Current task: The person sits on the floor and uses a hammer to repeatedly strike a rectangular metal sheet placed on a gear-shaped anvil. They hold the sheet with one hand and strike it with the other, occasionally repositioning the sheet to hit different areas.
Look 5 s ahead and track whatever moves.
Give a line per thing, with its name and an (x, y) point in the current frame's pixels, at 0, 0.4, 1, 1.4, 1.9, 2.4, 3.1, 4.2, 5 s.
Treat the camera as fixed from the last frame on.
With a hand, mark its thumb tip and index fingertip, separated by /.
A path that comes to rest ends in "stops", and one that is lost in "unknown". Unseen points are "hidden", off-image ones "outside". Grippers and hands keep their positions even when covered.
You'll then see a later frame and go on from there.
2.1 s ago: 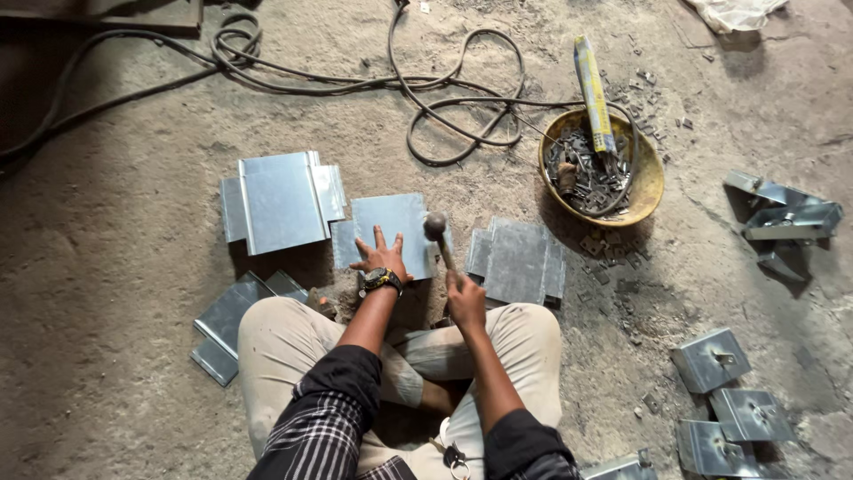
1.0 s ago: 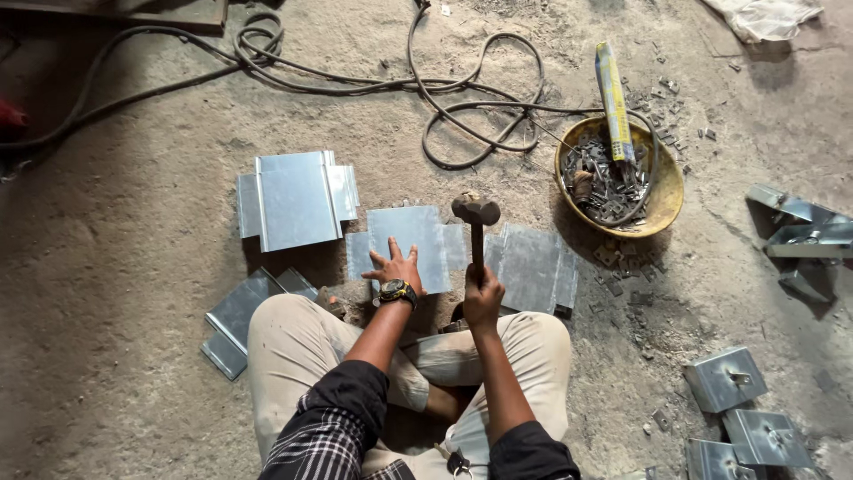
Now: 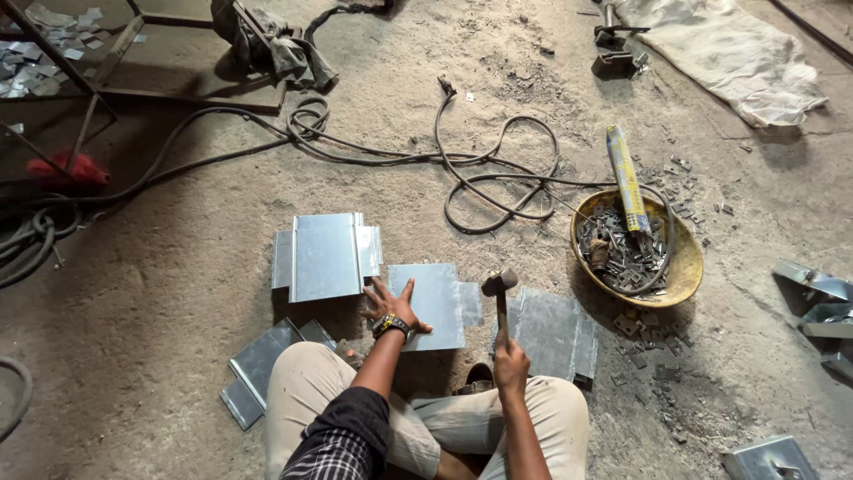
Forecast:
wooden-handled hammer: (501, 307) (492, 312) (473, 317) (469, 322) (479, 307) (477, 290) (471, 294) (472, 306) (481, 320)
flat tabbed metal sheet: (425, 307) (414, 310) (418, 314) (411, 321) (405, 317) (405, 310) stops
left hand: (432, 332)/(409, 281) (408, 328)/(386, 282) (416, 337)/(406, 283) (434, 352)/(433, 288) (428, 351)/(427, 289) (432, 343)/(424, 283) (426, 342)/(422, 281) (432, 335)/(421, 277) (425, 332)/(423, 272)
right hand: (504, 332)/(496, 356) (494, 334)/(491, 353) (479, 338)/(478, 361) (474, 340)/(473, 361) (485, 332)/(480, 350) (474, 318)/(471, 332) (475, 324)/(472, 341) (467, 332)/(471, 337) (477, 344)/(475, 347)

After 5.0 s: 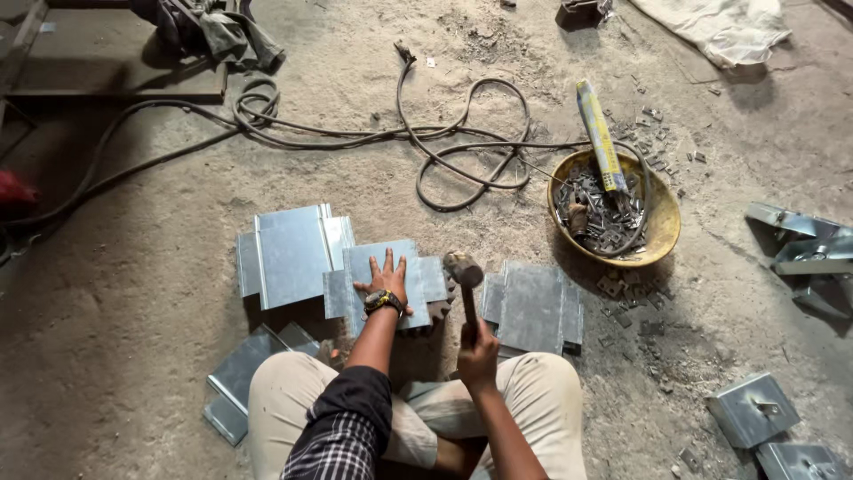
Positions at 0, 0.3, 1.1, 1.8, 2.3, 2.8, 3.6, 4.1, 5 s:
wooden-handled hammer: (468, 295) (465, 283) (468, 292) (459, 301) (467, 301) (468, 300) (467, 290) (454, 291) (472, 364)
flat tabbed metal sheet: (385, 285) (385, 279) (385, 278) (386, 282) (397, 289) (397, 292) (405, 303) (407, 305) (417, 306)
left hand: (412, 311)/(403, 249) (413, 311)/(404, 249) (415, 309)/(403, 249) (420, 308)/(403, 250) (429, 318)/(408, 276) (387, 291)/(326, 265) (383, 309)/(339, 285) (387, 310)/(346, 288) (369, 306)/(365, 298)
right hand: (466, 319)/(464, 322) (469, 320)/(466, 331) (462, 332)/(467, 344) (474, 328)/(479, 337) (476, 323)/(480, 333) (477, 325)/(478, 337) (476, 318)/(474, 332) (466, 319)/(461, 329) (461, 340)/(460, 349)

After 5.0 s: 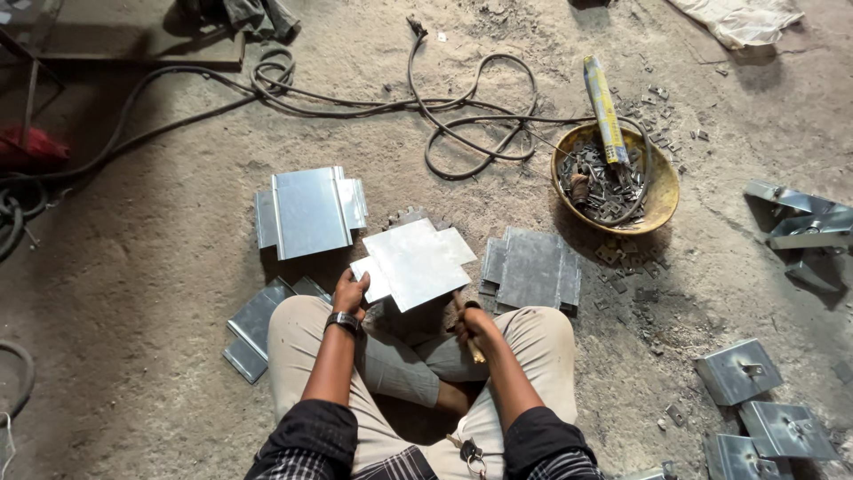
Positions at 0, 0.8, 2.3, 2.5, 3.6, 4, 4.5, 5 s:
wooden-handled hammer: (465, 327) (458, 347) (467, 330) (454, 320) (456, 317) stops
flat tabbed metal sheet: (414, 264) (527, 263) (520, 270) stops
ridged tabbed metal sheet: (268, 319) (268, 319) (268, 319) (268, 319) (264, 315) (268, 314) (265, 316) (214, 316)
left hand: (369, 268)/(366, 262) (485, 256)/(477, 243) (277, 325)/(241, 346) (249, 335)/(219, 362) (234, 331)/(228, 359) (256, 323)/(232, 341) (268, 366)/(231, 337) (171, 320)/(165, 326)
right hand: (456, 305)/(455, 313) (434, 317)/(439, 336) (446, 310)/(455, 333) (442, 307)/(451, 328) stops

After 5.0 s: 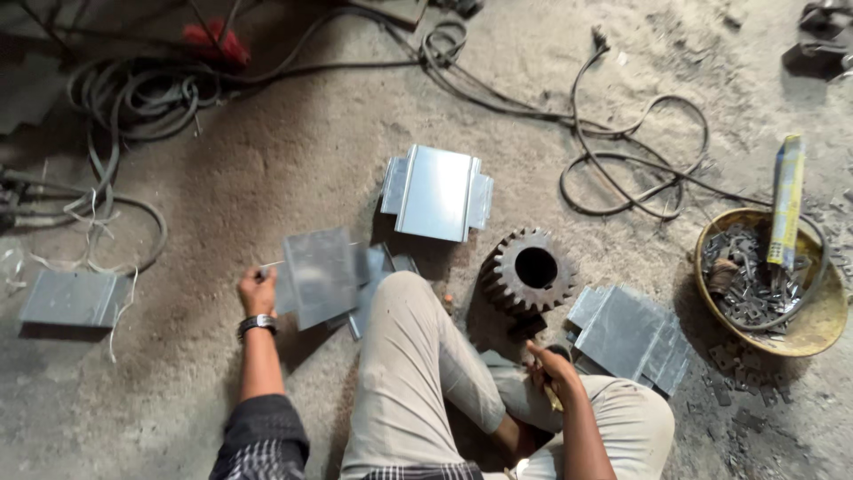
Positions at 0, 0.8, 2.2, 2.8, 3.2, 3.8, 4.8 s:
wooden-handled hammer: (537, 359) (529, 379) (621, 299) (576, 288) (792, 327) (657, 291) (725, 325)
ridged tabbed metal sheet: (321, 277) (492, 312) (501, 313) (507, 315) (511, 311) (512, 305) (511, 304)
left hand: (277, 262)/(270, 265) (447, 261)/(444, 264) (487, 296)/(444, 276) (491, 297)/(453, 281) (496, 296)/(457, 280) (495, 291)/(457, 278) (494, 288)/(457, 275)
right hand: (527, 340)/(529, 365) (523, 359)/(522, 365) (601, 330)/(596, 338) (571, 319)/(564, 329) (691, 342)/(678, 329) (628, 332)/(611, 338) (643, 322)/(633, 324)

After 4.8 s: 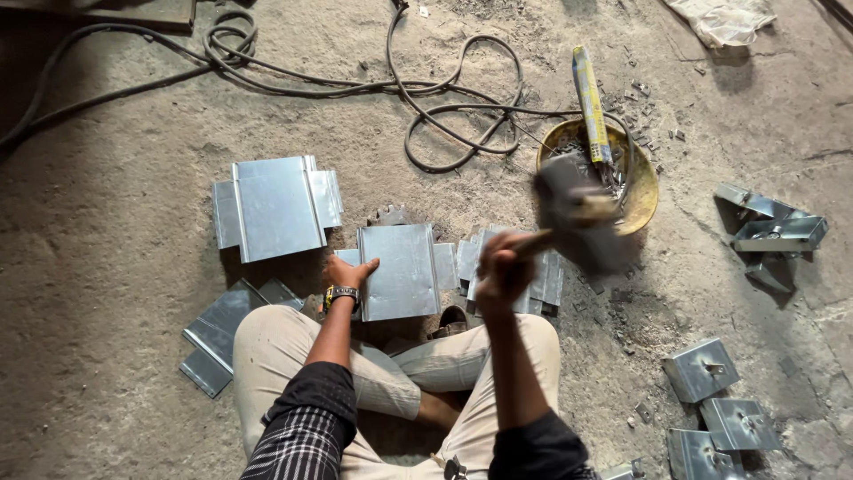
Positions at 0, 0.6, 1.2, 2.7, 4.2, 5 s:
wooden-handled hammer: (560, 232) (589, 237) (561, 200) (618, 239) (563, 268) (482, 248)
ridged tabbed metal sheet: (399, 272) (398, 267) (396, 263) (396, 261) (396, 253) (393, 247)
left hand: (377, 264)/(338, 264) (375, 258)/(336, 260) (376, 256)/(338, 258) (375, 250)/(337, 252) (374, 241)/(336, 245) (373, 239)/(336, 242)
right hand: (499, 255)/(494, 258) (517, 276)/(506, 269) (515, 252)/(507, 259) (528, 272)/(518, 260) (494, 269)/(495, 261) (461, 271)/(457, 269)

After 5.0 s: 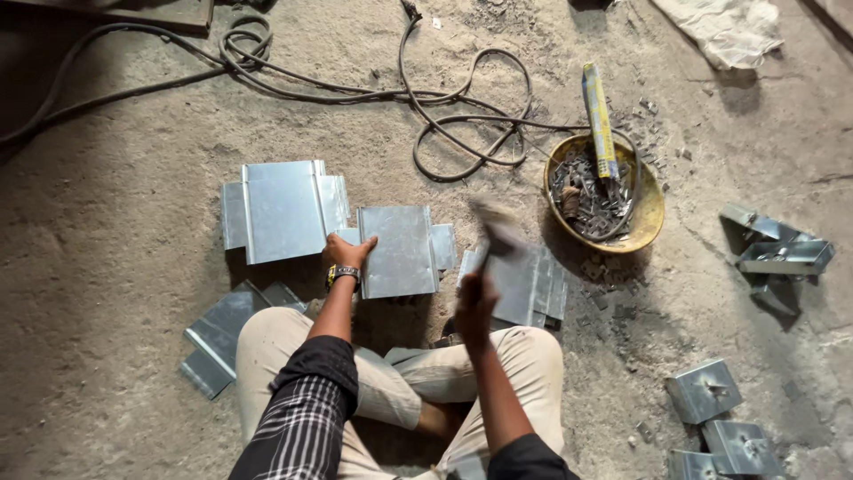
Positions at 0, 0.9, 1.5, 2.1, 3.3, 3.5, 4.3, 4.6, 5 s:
wooden-handled hammer: (488, 253) (476, 238) (447, 258) (483, 258) (654, 295) (486, 255) (449, 257) (556, 237) (454, 251)
ridged tabbed metal sheet: (397, 251) (399, 246) (399, 243) (399, 241) (400, 235) (400, 230) (399, 229) (402, 226) (399, 217)
left hand: (378, 242)/(341, 243) (377, 233)/(339, 236) (378, 232)/(341, 235) (378, 232)/(341, 235) (378, 219)/(342, 226) stops
right hand: (466, 276)/(462, 274) (474, 282)/(469, 294) (451, 295)/(452, 302) (467, 280)/(465, 289) (546, 300)/(536, 290) (464, 282)/(462, 278) (459, 298)/(460, 305) (511, 287)/(500, 292) (466, 304)/(472, 307)

